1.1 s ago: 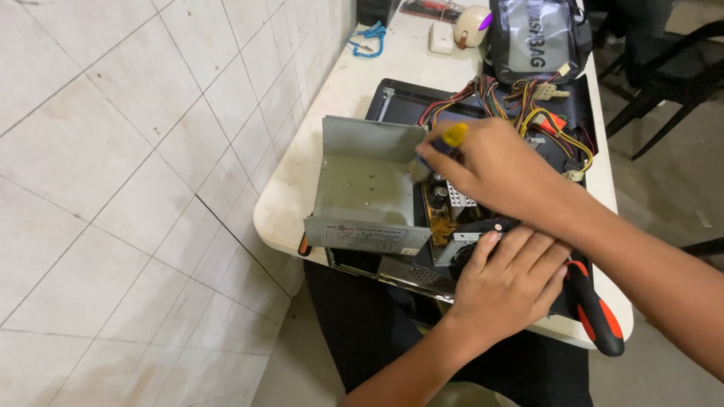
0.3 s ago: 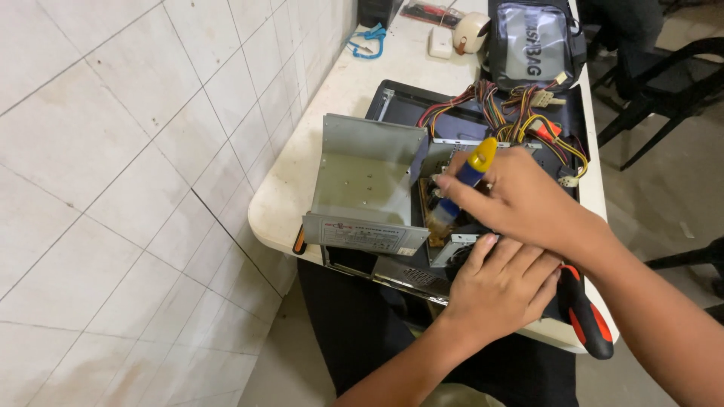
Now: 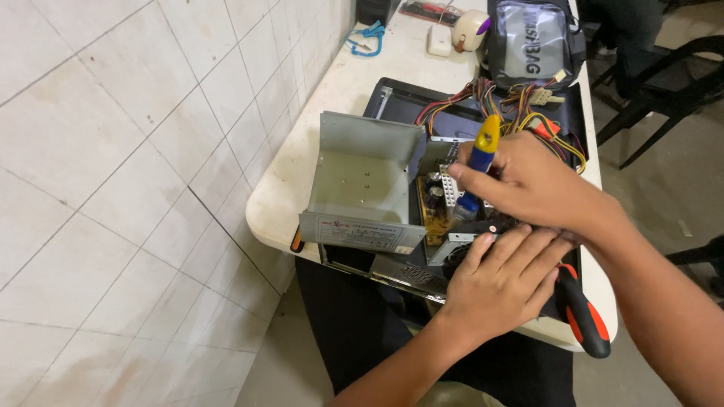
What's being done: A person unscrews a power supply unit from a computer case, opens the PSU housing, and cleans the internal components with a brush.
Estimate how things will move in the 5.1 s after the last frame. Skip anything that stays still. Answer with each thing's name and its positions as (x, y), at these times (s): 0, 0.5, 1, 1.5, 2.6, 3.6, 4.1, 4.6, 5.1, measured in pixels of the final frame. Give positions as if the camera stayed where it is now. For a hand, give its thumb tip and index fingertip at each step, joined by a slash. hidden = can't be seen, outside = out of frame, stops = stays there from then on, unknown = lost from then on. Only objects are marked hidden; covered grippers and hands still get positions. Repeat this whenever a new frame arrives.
blue and yellow paintbrush: (476, 170) (474, 167) (537, 155) (517, 164) (544, 151) (527, 161) (523, 153) (519, 175) (526, 182)
right hand: (448, 171)/(491, 198) (451, 175)/(462, 197) (521, 139)/(526, 171) (498, 155)/(508, 167) (531, 149)/(533, 157) (507, 164)/(510, 154) (510, 158)/(517, 145) (510, 193)/(502, 178) (512, 195)/(510, 179)

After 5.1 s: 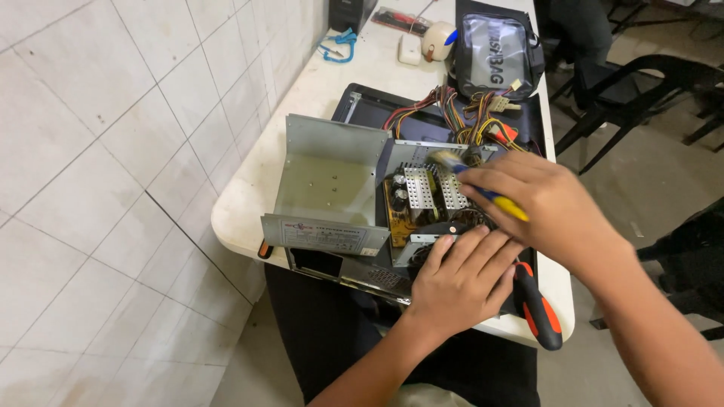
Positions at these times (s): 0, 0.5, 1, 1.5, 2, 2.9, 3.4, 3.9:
blue and yellow paintbrush: (477, 184) (542, 134) (516, 160) (545, 173) (632, 180) (592, 219) (598, 224) (608, 246)
right hand: (466, 197)/(463, 181) (534, 126)/(523, 126) (496, 163)/(498, 155) (530, 170)/(527, 165) (638, 166)/(609, 170) (609, 205)/(578, 212) (608, 208)/(577, 227) (616, 232)/(589, 243)

